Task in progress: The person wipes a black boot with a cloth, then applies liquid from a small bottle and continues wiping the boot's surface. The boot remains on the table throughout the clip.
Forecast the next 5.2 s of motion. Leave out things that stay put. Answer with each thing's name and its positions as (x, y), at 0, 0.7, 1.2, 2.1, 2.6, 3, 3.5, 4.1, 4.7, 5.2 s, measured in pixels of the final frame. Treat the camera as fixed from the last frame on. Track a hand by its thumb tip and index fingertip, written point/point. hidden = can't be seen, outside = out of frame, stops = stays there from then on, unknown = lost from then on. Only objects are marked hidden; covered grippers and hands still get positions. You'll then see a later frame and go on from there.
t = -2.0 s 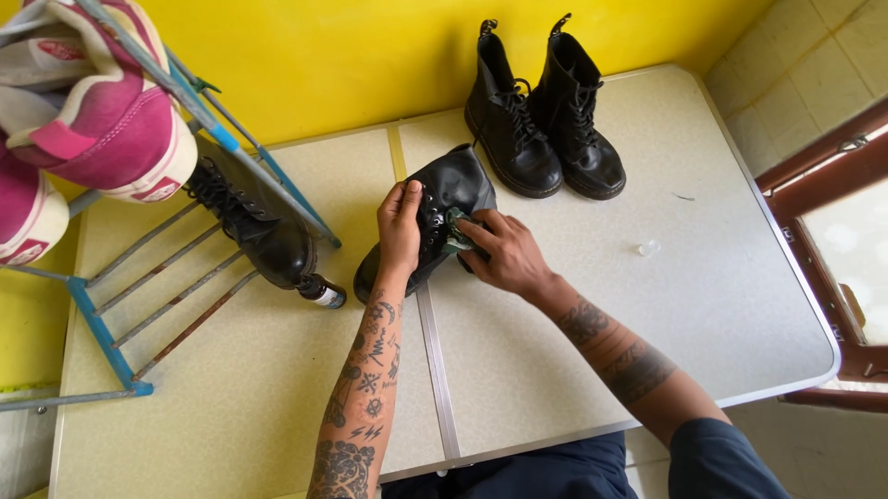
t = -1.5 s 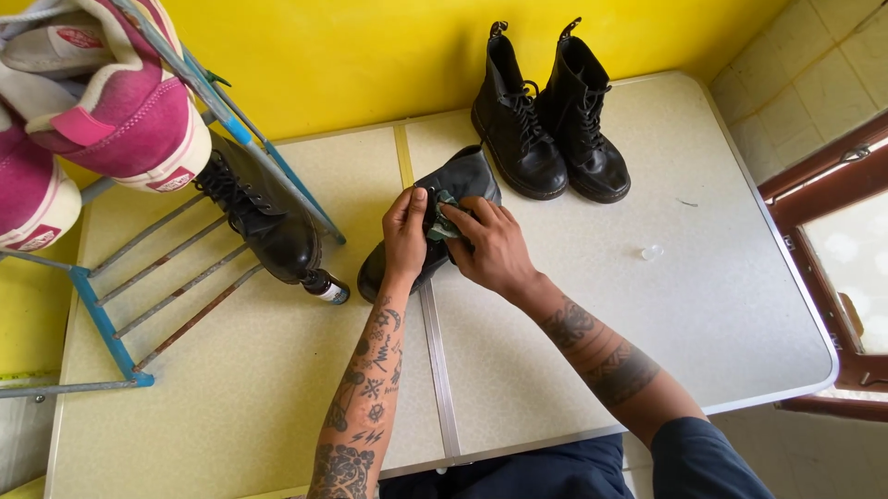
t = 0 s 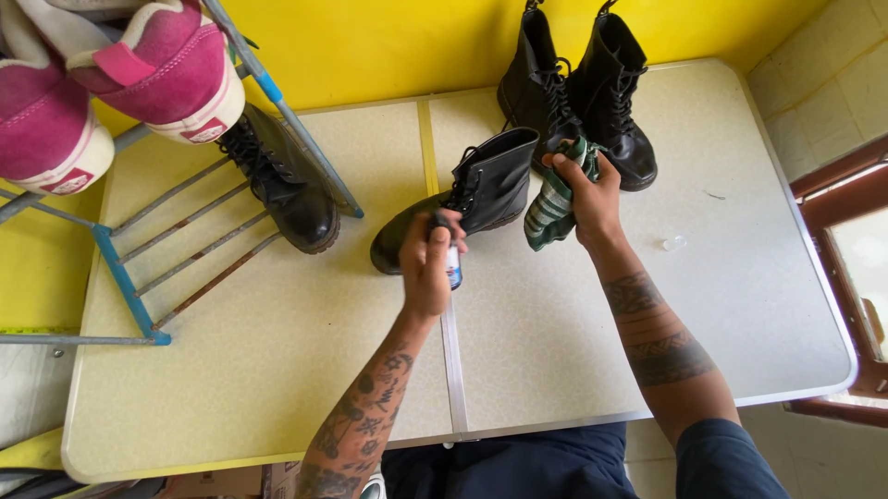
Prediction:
black lace-up boot: (465, 205) (465, 205) (465, 205) (465, 205) (465, 205) (442, 210) (447, 208) stops
green striped cloth: (558, 197) (566, 209) (568, 212) (489, 224) (491, 222) (492, 215) (485, 201) (502, 166) (451, 180) (503, 156)
small bottle with white and blue label: (448, 255) (496, 234) (488, 222) (323, 284) stops
left hand: (443, 230)/(457, 220) (530, 219)/(519, 249) (512, 200)/(509, 240) (313, 264)/(320, 272) (365, 297)/(321, 287) (471, 186)/(462, 167) (439, 182)/(454, 188) (437, 176)/(455, 166) (433, 176)/(462, 181) (435, 186)/(444, 169)
right hand: (550, 154)/(556, 146) (555, 169)/(563, 167) (555, 174)/(564, 176) (484, 207)/(489, 184) (489, 209)/(504, 192) (488, 197)/(507, 177) (479, 179)/(489, 163) (495, 157)/(503, 145) (445, 185)/(447, 172) (497, 151)/(509, 136)

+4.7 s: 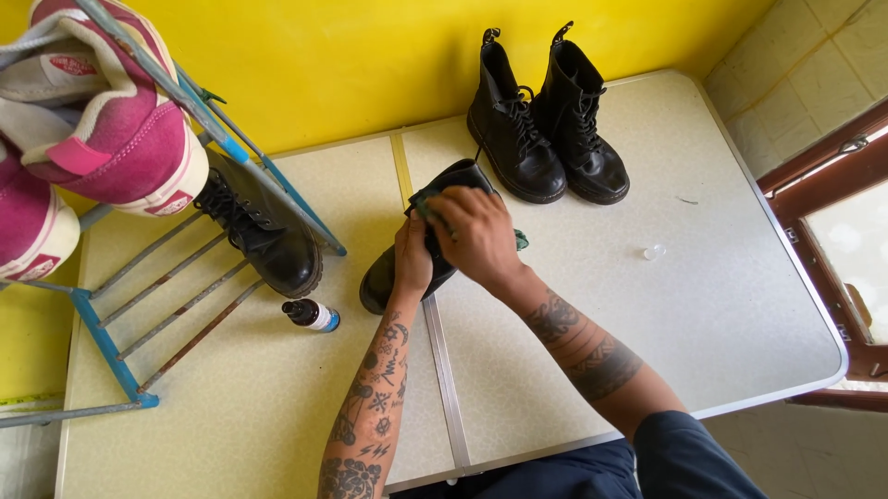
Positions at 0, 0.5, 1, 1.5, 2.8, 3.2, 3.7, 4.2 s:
black lace-up boot: (433, 236) (437, 234) (434, 242) (440, 224) (436, 227) (436, 227) (443, 232) (442, 253)
green striped cloth: (433, 212) (481, 186) (461, 252) (457, 240) (472, 229) (422, 278) (433, 271) (479, 179)
left hand: (415, 208)/(444, 210) (418, 217)/(427, 199) (419, 211)/(432, 200) (438, 220)/(430, 228) (425, 206)/(429, 221) (422, 203)/(428, 219) (426, 211)/(430, 225) (436, 223)/(440, 237)
right hand: (428, 217)/(428, 205) (475, 182)/(485, 167) (472, 264)/(460, 245) (459, 255)/(459, 233) (471, 248)/(473, 225) (436, 291)/(422, 275) (443, 290)/(429, 275) (485, 199)/(479, 172)

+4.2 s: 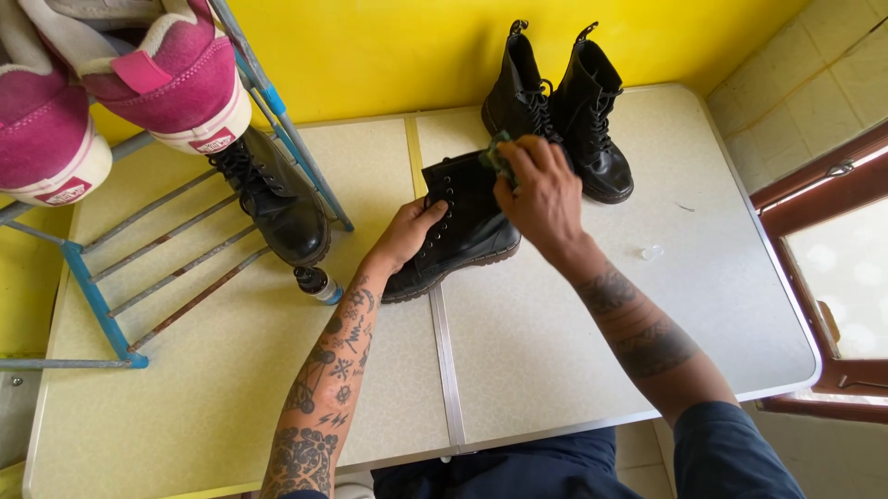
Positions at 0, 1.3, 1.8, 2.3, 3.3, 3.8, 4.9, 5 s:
black lace-up boot: (455, 229) (454, 230) (451, 232) (448, 228) (452, 232) (449, 223) (440, 227) (436, 226)
green striped cloth: (499, 158) (491, 177) (490, 221) (457, 228) (484, 193) (454, 255) (475, 208) (470, 199)
left hand: (454, 196)/(456, 211) (440, 195)/(446, 225) (440, 192)/(451, 210) (434, 200)/(443, 209) (435, 177)/(434, 213) (412, 181)/(417, 218) (403, 178)/(423, 203) (397, 186)/(416, 196)
right hand: (503, 178)/(501, 151) (485, 186)/(494, 165) (487, 212)/(492, 187) (466, 254)/(455, 220) (496, 208)/(481, 185) (466, 267)/(451, 254) (480, 225)/(470, 199) (475, 225)/(468, 195)

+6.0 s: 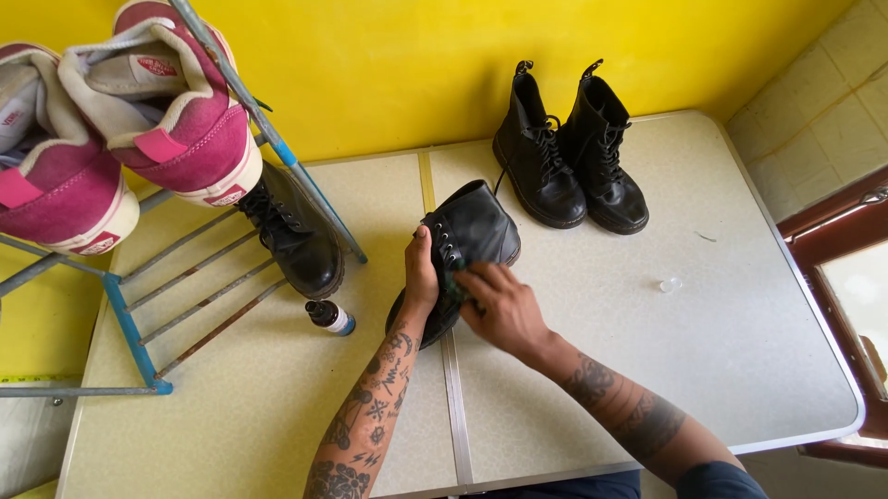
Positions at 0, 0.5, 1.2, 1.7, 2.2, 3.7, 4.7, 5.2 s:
green striped cloth: (459, 281) (490, 194) (484, 238) (476, 253) (483, 221) (478, 216) (474, 228) (476, 215)
left hand: (423, 229)/(449, 227) (431, 243)/(453, 253) (432, 236)/(452, 248) (432, 239)/(446, 262) (433, 240)/(445, 260) (484, 327)/(448, 264) (461, 323)/(446, 271) (462, 323)/(447, 271)
right hand: (467, 299)/(456, 280) (498, 204)/(490, 179) (484, 244)/(482, 218) (478, 266)/(479, 248) (482, 228)/(481, 209) (482, 224)/(478, 205) (477, 241)/(472, 220) (477, 230)/(475, 204)

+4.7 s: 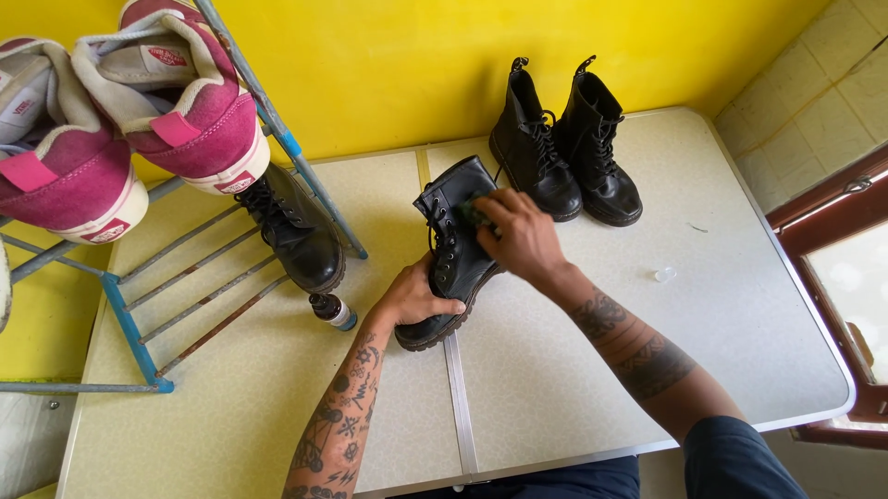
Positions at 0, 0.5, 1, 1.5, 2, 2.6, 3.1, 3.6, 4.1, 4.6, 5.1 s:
green striped cloth: (479, 216) (481, 203) (457, 220) (478, 205) (496, 203) (467, 216) (478, 220) (475, 198) (467, 249) (476, 215) (468, 223)
right hand: (482, 229)/(477, 208) (482, 218)/(480, 192) (461, 234)/(455, 209) (477, 222)/(476, 198) (499, 215)/(498, 192) (470, 229)/(464, 203) (482, 236)/(481, 213) (480, 210)/(476, 188) (470, 267)/(464, 243) (478, 227)/(476, 205) (475, 234)/(468, 216)

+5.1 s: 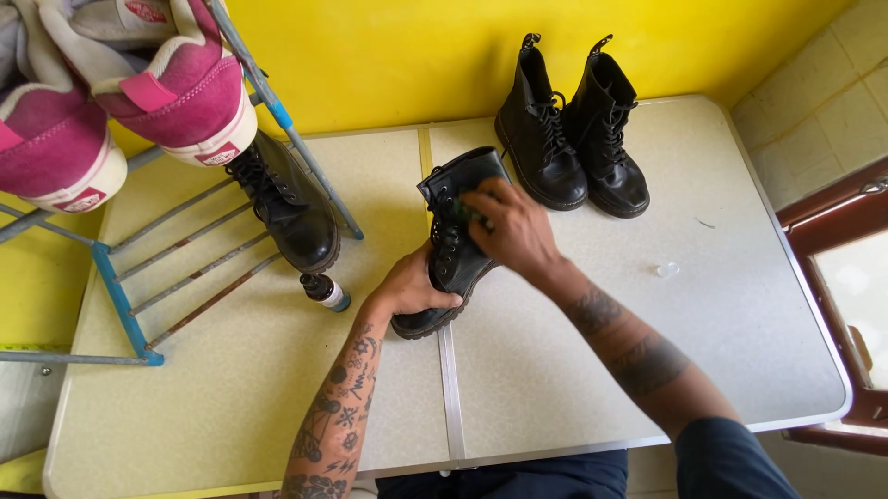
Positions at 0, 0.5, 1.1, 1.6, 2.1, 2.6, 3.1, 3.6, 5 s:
green striped cloth: (466, 209) (482, 204) (502, 186) (475, 240) (496, 157) (469, 189) (472, 212) (460, 226) (465, 189)
left hand: (462, 305)/(448, 252) (486, 307)/(443, 230) (443, 214)/(452, 221) (427, 215)/(444, 224) (432, 217)/(444, 228) (430, 216)/(444, 226) (429, 217)/(444, 226) (426, 216)/(444, 224) (417, 208)/(432, 213)
right hand: (473, 221)/(466, 202) (483, 218)/(482, 197) (501, 194)/(503, 174) (480, 255)/(472, 234) (496, 170)/(499, 148) (477, 203)/(472, 183) (476, 225)/(474, 204) (467, 236)/(464, 217) (480, 213)/(460, 180)

